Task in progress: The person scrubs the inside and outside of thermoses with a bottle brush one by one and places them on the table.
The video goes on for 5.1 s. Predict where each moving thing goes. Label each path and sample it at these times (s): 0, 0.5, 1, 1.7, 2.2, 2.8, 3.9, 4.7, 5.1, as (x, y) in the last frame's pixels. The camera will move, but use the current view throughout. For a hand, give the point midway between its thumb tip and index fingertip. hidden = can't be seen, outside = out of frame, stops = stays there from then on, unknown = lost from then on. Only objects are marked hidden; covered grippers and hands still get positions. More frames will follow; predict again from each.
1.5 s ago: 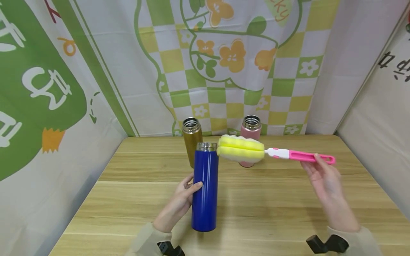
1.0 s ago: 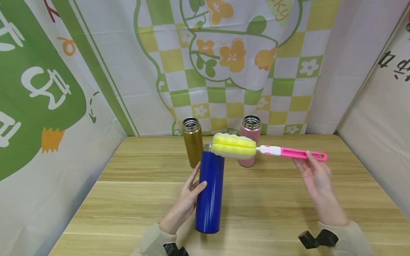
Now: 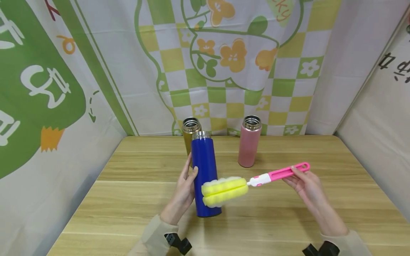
blue thermos: (206, 175) (205, 177) (209, 184) (209, 188) (211, 187) (211, 185) (214, 186) (207, 179) (208, 183)
yellow sponge bottle brush with pink handle: (256, 181) (255, 185) (260, 163) (264, 147) (274, 153) (280, 155) (263, 159) (258, 190) (258, 175)
left hand: (189, 159) (190, 161) (195, 165) (196, 168) (201, 173) (196, 171) (200, 171) (191, 165) (194, 168)
right hand: (284, 167) (281, 167) (288, 154) (296, 148) (305, 153) (311, 156) (293, 155) (282, 169) (285, 162)

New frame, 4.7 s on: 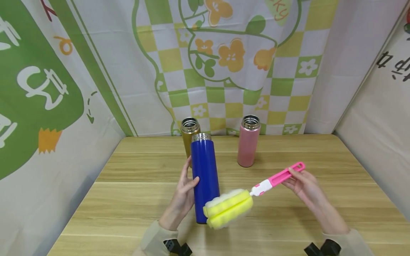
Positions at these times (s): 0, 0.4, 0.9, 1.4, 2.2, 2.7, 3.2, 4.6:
blue thermos: (206, 179) (207, 183) (209, 189) (210, 189) (209, 187) (206, 186) (207, 186) (204, 179)
yellow sponge bottle brush with pink handle: (258, 190) (257, 175) (260, 157) (262, 148) (274, 151) (274, 155) (269, 151) (259, 191)
left hand: (190, 165) (193, 169) (196, 173) (197, 173) (195, 172) (192, 172) (193, 174) (189, 168)
right hand: (281, 169) (283, 162) (289, 152) (292, 148) (304, 153) (305, 156) (299, 153) (282, 168)

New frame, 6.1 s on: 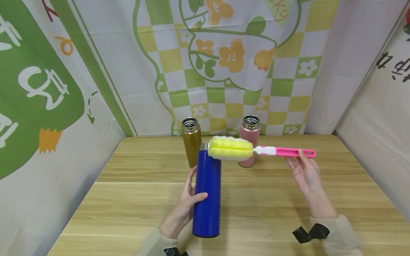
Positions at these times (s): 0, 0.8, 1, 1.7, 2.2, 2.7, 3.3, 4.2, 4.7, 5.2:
yellow sponge bottle brush with pink handle: (262, 150) (273, 155) (273, 155) (270, 153) (261, 153) (258, 177) (256, 192) (259, 160) (263, 152) (270, 152)
left hand: (198, 177) (192, 178) (193, 177) (192, 173) (192, 173) (190, 169) (190, 168) (191, 173) stops
right hand: (292, 151) (302, 155) (302, 155) (299, 154) (289, 153) (283, 165) (278, 168) (287, 155) (292, 153) (300, 155)

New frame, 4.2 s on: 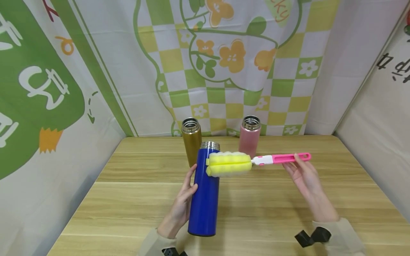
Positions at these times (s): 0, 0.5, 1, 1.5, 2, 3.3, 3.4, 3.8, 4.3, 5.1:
blue thermos: (205, 190) (205, 190) (203, 189) (203, 188) (205, 187) (209, 190) (209, 188) (206, 183) (205, 182) (207, 185)
yellow sponge bottle brush with pink handle: (259, 161) (263, 152) (271, 153) (272, 155) (273, 157) (263, 155) (261, 158) (259, 175) (258, 191) (258, 163)
right hand: (287, 155) (292, 153) (300, 155) (301, 157) (302, 159) (290, 154) (289, 156) (285, 165) (280, 169) (284, 156)

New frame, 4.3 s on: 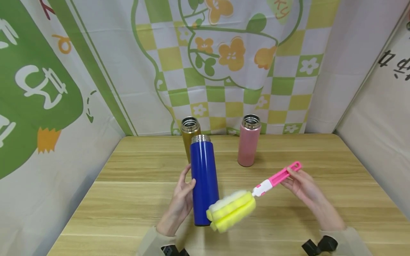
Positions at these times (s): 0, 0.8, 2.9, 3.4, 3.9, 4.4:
blue thermos: (205, 181) (207, 185) (179, 163) (181, 165) (177, 163) (179, 161)
yellow sponge bottle brush with pink handle: (258, 191) (258, 163) hidden (263, 180) (265, 176) (258, 181)
left hand: (189, 170) (191, 173) (164, 159) stops
right hand: (280, 169) (284, 155) unknown

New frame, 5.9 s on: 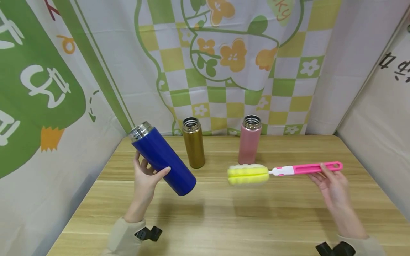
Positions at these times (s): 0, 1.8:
blue thermos: (163, 159) (142, 158)
yellow sponge bottle brush with pink handle: (281, 171) (292, 172)
left hand: (152, 157) (134, 155)
right hand: (312, 165) (325, 169)

